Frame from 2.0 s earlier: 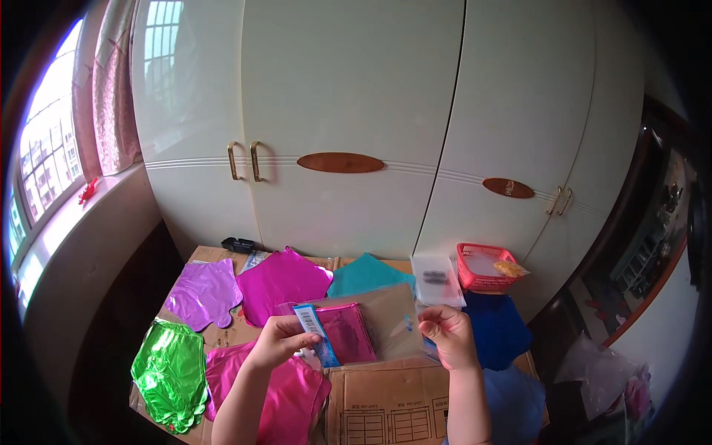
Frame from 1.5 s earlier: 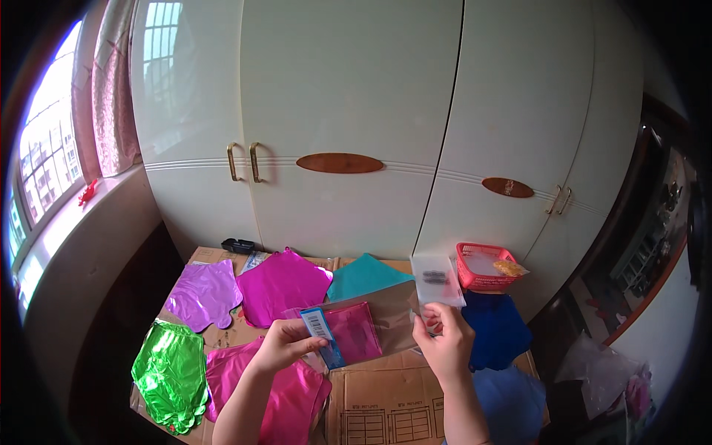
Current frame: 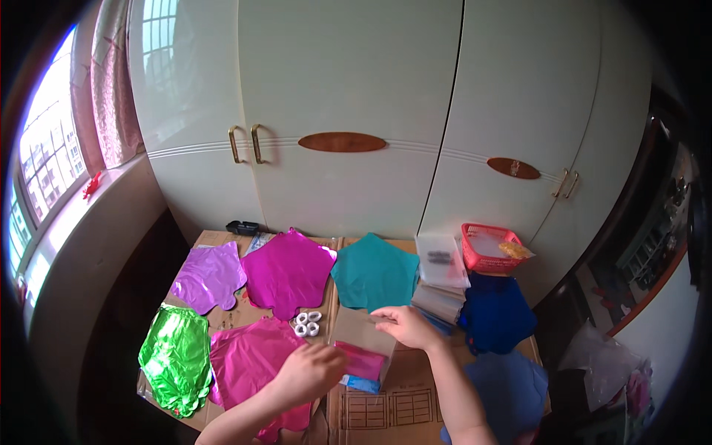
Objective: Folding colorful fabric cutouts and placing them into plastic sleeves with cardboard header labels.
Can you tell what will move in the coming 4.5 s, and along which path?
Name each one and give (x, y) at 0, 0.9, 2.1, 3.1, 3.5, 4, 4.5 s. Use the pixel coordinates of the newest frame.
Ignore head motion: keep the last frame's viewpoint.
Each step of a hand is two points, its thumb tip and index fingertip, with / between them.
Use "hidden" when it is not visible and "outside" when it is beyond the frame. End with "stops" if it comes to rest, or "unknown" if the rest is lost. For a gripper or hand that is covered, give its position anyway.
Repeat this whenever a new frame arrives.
left hand: (341, 373)/(345, 361) (354, 389)/(359, 360) (363, 389)/(363, 379) (365, 393)/(387, 378) (365, 393)/(385, 377) (388, 405)/(390, 396) (391, 403)/(390, 398)
right hand: (378, 325)/(372, 312) (442, 304)/(444, 299) (390, 416)/(389, 412) (397, 404)/(397, 382) (396, 389)/(396, 383) (405, 387)/(394, 381) (406, 396)/(394, 384)

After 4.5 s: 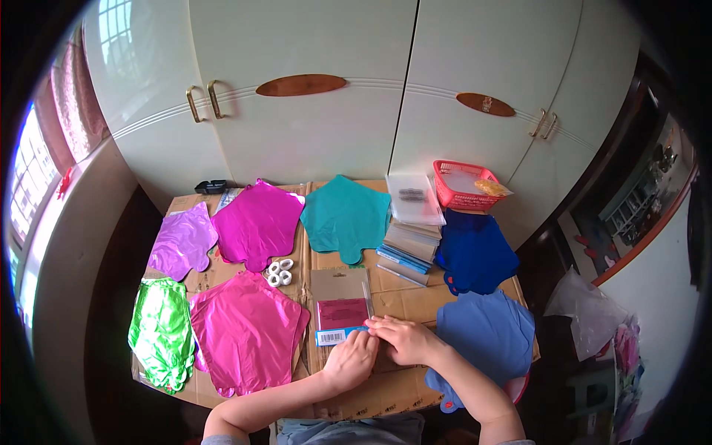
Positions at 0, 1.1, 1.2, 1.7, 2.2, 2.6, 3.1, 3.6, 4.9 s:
plastic sleeve with cardboard header and folded pink cutouts: (342, 304) (343, 306) (343, 306) (347, 300) (369, 316) (369, 350) (397, 379) (510, 363) hidden
left hand: (372, 350)/(371, 344) (319, 340)/(313, 339) (319, 339)/(312, 339) (331, 328)/(312, 304) (342, 342)/(346, 339) (344, 346)/(348, 343) (360, 369)/(371, 363) (352, 360)/(368, 361) (221, 428)/(222, 431)
right hand: (387, 341)/(373, 330) (370, 340)/(371, 327) (369, 339)/(369, 326) (371, 332)/(383, 300) (383, 352)/(379, 350) (392, 381)/(392, 382) (414, 381)/(406, 372) (513, 372)/(513, 363) (333, 396)/(328, 384)

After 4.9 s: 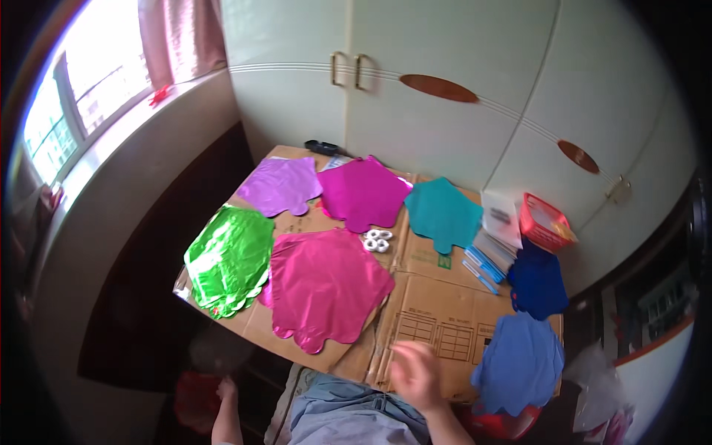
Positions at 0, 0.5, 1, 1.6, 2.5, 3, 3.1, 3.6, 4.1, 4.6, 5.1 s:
pink foil cutout: (327, 284) (327, 284) (321, 282) (319, 281) (448, 248) (449, 314) (450, 317) (476, 313) stops
bunch of foil cutouts with a light blue top sheet: (520, 362) (520, 362) (520, 362) (520, 362) (520, 362) (520, 362) (520, 362) (520, 362) (535, 351) (538, 353) (542, 352)
left hand: (229, 375)/(226, 378) (251, 388)/(243, 384) (236, 377)/(223, 373) (292, 334)/(287, 319) (302, 332)/(316, 281) (366, 316)/(376, 288) (385, 329)/(403, 310) (412, 338)/(433, 317) (502, 443)/outside outside (483, 377)/(489, 370)
right hand: (393, 363)/(395, 349) (288, 329)/(290, 316) (296, 319)/(305, 317) (292, 318)/(304, 316) (510, 251)/(497, 234) (402, 352)/(405, 348) (395, 356)/(399, 346) (477, 385)/(488, 373) (486, 380)/(491, 379) stops

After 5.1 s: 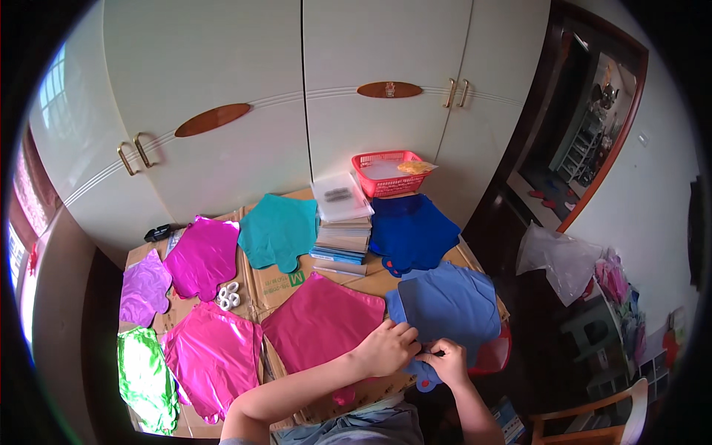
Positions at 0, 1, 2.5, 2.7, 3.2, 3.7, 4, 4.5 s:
bunch of foil cutouts with a light blue top sheet: (448, 308) (560, 259) (419, 222) (463, 223) (480, 180) (455, 206) (448, 218) (440, 220)
left hand: (408, 357)/(411, 348) (410, 347)/(421, 317) (379, 255)/(381, 248) (385, 255)/(384, 248) (375, 226)/(378, 220) (348, 224)/(345, 227) (333, 232)/(330, 235) (325, 237)/(320, 230)
right hand: (418, 354)/(430, 352) (567, 240)/(572, 234) (437, 222)/(434, 223) (497, 210)/(498, 208) (488, 159)/(496, 161) (489, 188)/(496, 187) (478, 191)/(485, 190) (474, 195)/(483, 193)

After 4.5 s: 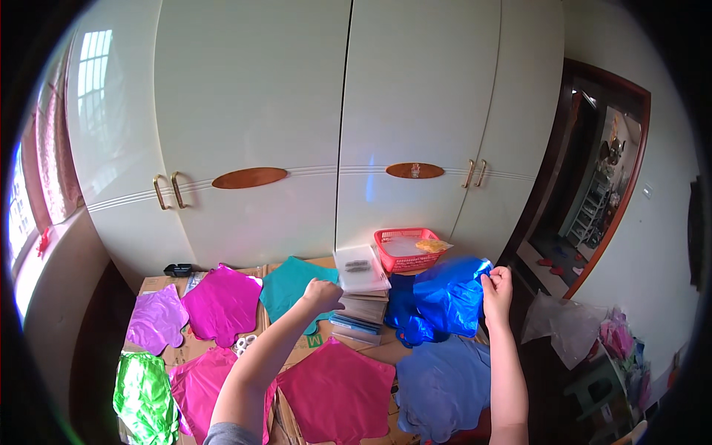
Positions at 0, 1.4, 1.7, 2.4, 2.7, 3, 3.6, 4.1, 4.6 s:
bunch of foil cutouts with a light blue top sheet: (451, 296) (299, 286) (297, 284) (298, 257) (336, 239) (345, 220) (240, 298) (225, 302) (229, 301)
left hand: (342, 304)/(337, 297) (264, 317)/(264, 308) (273, 322)/(275, 313) (293, 325)/(291, 297) (293, 329)/(291, 299) (292, 326)/(288, 298) (201, 328)/(202, 323) (201, 329)/(199, 324) (207, 332)/(207, 329)
right hand: (483, 275)/(491, 273) (281, 323)/(283, 317) (284, 316)/(288, 312) (319, 262)/(318, 264) (366, 218)/(363, 218) (339, 201)/(341, 196) (217, 316)/(216, 319) (211, 331)/(213, 328) (214, 323)/(219, 322)

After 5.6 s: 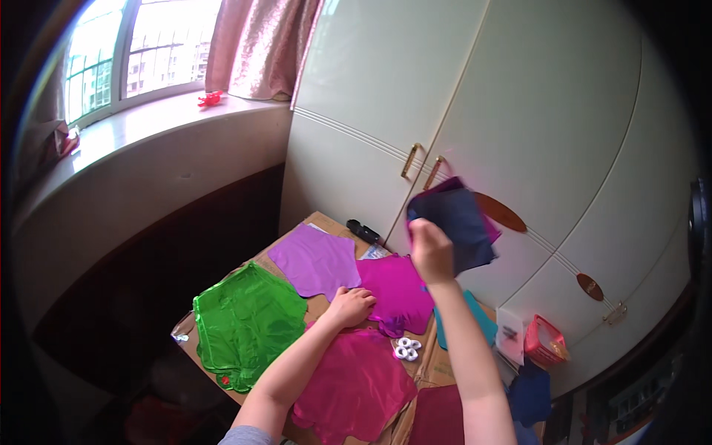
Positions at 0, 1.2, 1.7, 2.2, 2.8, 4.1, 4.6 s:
bunch of foil cutouts with a light blue top sheet: (456, 226) (325, 260) (338, 256) (412, 248) (277, 319) (245, 316) (245, 316)
left hand: (371, 309)/(374, 302) (320, 315)/(318, 312) (306, 285)/(295, 258) (306, 285)/(294, 257) (209, 354)/(207, 337) (215, 364)/(215, 357) (213, 358)/(207, 344)
right hand: (414, 231)/(411, 229) (318, 288)/(321, 282) (341, 262)/(341, 262) (425, 225)/(428, 223) (245, 348)/(246, 351) (227, 358)/(229, 353) (226, 360)/(231, 354)

